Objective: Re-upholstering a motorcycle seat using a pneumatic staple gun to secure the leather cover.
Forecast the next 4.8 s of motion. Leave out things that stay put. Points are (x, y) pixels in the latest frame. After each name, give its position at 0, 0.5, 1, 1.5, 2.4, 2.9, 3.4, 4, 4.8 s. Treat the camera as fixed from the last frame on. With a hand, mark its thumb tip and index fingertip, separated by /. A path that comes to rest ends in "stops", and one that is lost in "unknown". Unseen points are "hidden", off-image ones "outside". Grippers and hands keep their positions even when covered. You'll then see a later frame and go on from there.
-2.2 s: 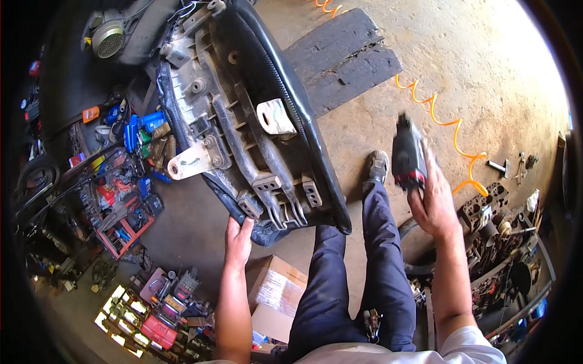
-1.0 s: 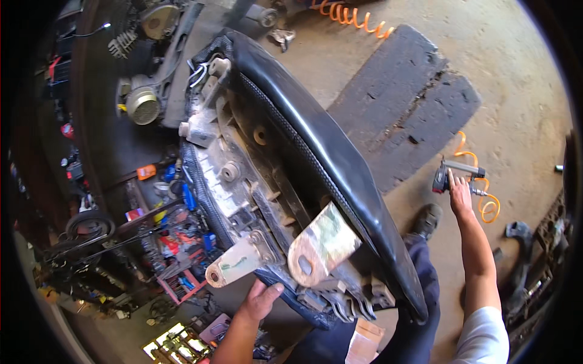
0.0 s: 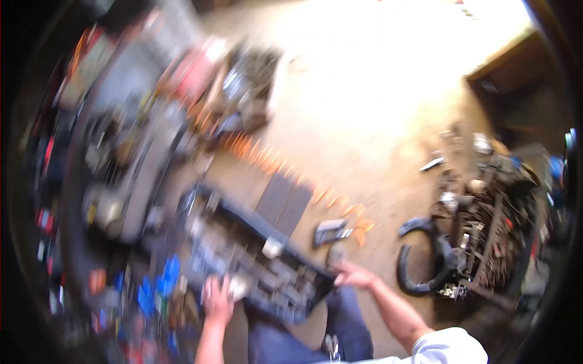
black motorcycle seat: (251, 255) (261, 247) (305, 326) (275, 241) (292, 217) (274, 218) (272, 227) (258, 232) (257, 233)
left hand: (234, 293)/(227, 277) (233, 276)/(236, 271) (162, 319)/(168, 309) (237, 207)/(248, 219) (256, 208)/(262, 214) (216, 277)/(232, 276) (224, 287)/(234, 281) (230, 283)/(239, 280) (238, 273)/(247, 271)
right hand: (336, 282)/(334, 263) (326, 273)/(330, 264) (332, 304)/(315, 284) (312, 268)/(295, 254) (315, 253)/(314, 245) (307, 138)/(312, 117) (250, 242)/(249, 215) (244, 295)/(226, 274) (302, 96)/(304, 88)

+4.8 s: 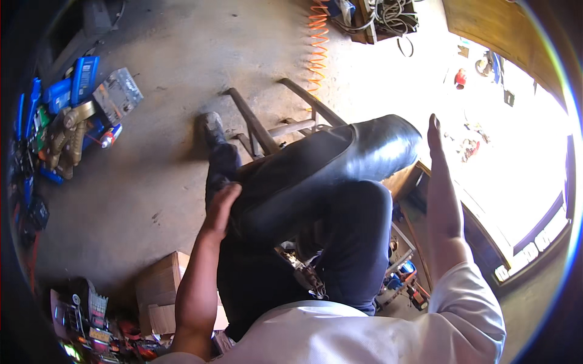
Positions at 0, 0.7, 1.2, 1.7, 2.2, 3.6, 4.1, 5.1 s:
black motorcycle seat: (323, 168) (287, 182) (287, 179) (286, 180) (288, 177) (284, 184) (289, 183) (284, 185)
left hand: (237, 184)/(247, 185) (190, 192)/(203, 194) (238, 156)/(237, 167) (255, 146)/(255, 153) (259, 148)/(263, 155) (255, 154)/(245, 160) (258, 153)/(244, 159) (260, 159)/(256, 164)
right hand: (426, 119)/(429, 116) (396, 149)/(398, 149) (346, 120)/(341, 113) (275, 141)/(278, 147) (266, 145)/(269, 153) (262, 153)/(257, 151) (279, 151)/(279, 152) (275, 175)/(274, 156)

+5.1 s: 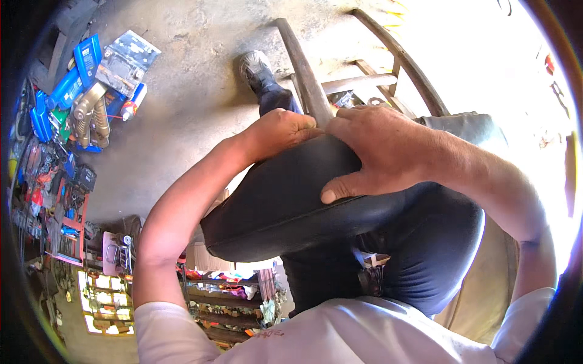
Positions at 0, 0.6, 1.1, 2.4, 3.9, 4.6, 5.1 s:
black motorcycle seat: (346, 191) (349, 199) (358, 193) (369, 177) (382, 181) (362, 188) (336, 198)
left hand: (320, 134)/(314, 135) (303, 164)/(290, 151) (301, 153)/(282, 155) (356, 126)/(325, 135) (331, 103)/(323, 121) (321, 79)/(323, 105) (266, 144)/(245, 114)
right hand: (330, 195)/(339, 143) (319, 196)/(341, 150) (313, 192)/(327, 145) (362, 125)/(347, 97) (382, 130)/(373, 113) (318, 135)/(330, 115) (287, 142)/(327, 137)

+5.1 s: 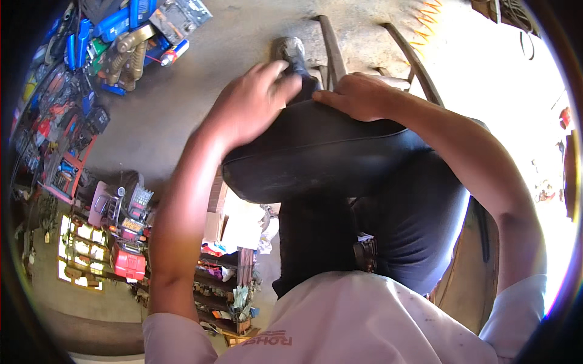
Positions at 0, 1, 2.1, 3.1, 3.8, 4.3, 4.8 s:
black motorcycle seat: (342, 150) (351, 150) (362, 146) (375, 133) (465, 254) (420, 158) (399, 178)
left hand: (301, 86)/(286, 69) (285, 102)/(268, 116) (336, 99)/(315, 90) (329, 68)/(310, 78) (409, 361)/(373, 276) (393, 206)/(364, 206) (369, 174)/(363, 178)
right hand: (313, 97)/(343, 108) (312, 96)/(337, 106) (318, 93)/(324, 97) (429, 175)/(414, 149) (486, 256)/(498, 216) (466, 151)/(464, 142) (411, 197)/(419, 202)

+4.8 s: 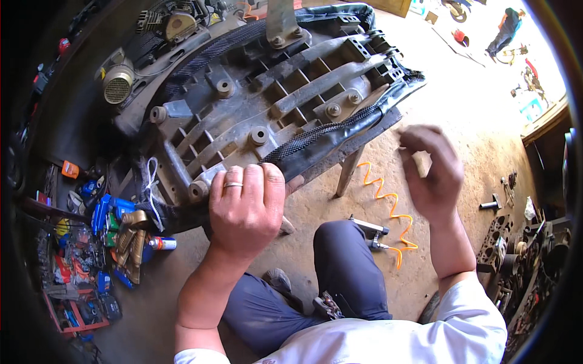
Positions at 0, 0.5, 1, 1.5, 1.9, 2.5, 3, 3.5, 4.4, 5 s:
black motorcycle seat: (273, 105) (269, 117) (272, 137) (267, 125) (260, 127) (254, 134) (251, 136) (252, 138) (236, 146) (231, 150)
pneumatic staple gun: (372, 233) (372, 233) (362, 232) (383, 231) (412, 181) (372, 152) (370, 160) (352, 176) (320, 181) (293, 176)
orange coiled air hose: (381, 189) (381, 189) (381, 189) (382, 193) (412, 193) (504, 189) (371, 179) (493, 192) (478, 171) (482, 168)
left hand: (292, 179)/(266, 168) (285, 194)/(287, 177) (280, 196)/(284, 176) (287, 198)/(288, 183) (292, 199)/(290, 192) (300, 202)/(297, 193) (300, 199)/(295, 201) (297, 207)/(295, 190) (273, 222)/(274, 221) (282, 223)/(276, 229)
right hand: (397, 149)/(395, 125) (335, 195)/(318, 166) (369, 244)/(367, 223) (386, 246)/(386, 238) (418, 208)/(420, 156) (384, 187)/(392, 161) (382, 182)/(401, 177) (363, 198)/(390, 192) (340, 201)/(363, 186) (323, 192)/(352, 184)

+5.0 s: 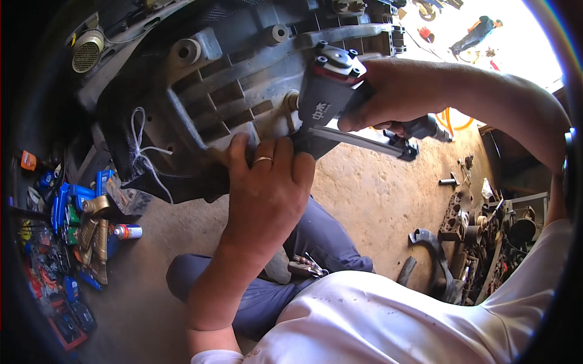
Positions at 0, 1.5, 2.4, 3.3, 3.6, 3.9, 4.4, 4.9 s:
black motorcycle seat: (251, 91) (248, 81) (244, 82) (271, 80) (279, 76) (275, 79) (279, 84) (285, 74)
pneumatic staple gun: (342, 100) (344, 118) (315, 125) (445, 106) (429, 124) (419, 116) (417, 121) (464, 131)
orange coiled air hose: (454, 123) (455, 140) hidden (391, 140) (392, 150) (383, 142) (381, 158) (410, 164)
left hand: (297, 165)/(295, 169) (251, 168)/(251, 126) (246, 173)/(245, 129) (261, 167)/(258, 131) (265, 159)/(258, 126) (263, 159)/(260, 134) (264, 163)/(269, 151) (264, 157)/(262, 129)
right hand: (345, 128)/(364, 124) (342, 156)/(343, 135) (323, 166)/(324, 146) (439, 136)/(432, 119) (422, 144)/(423, 142) (408, 137)/(421, 147) (395, 138)/(410, 150) (459, 148)/(450, 141)

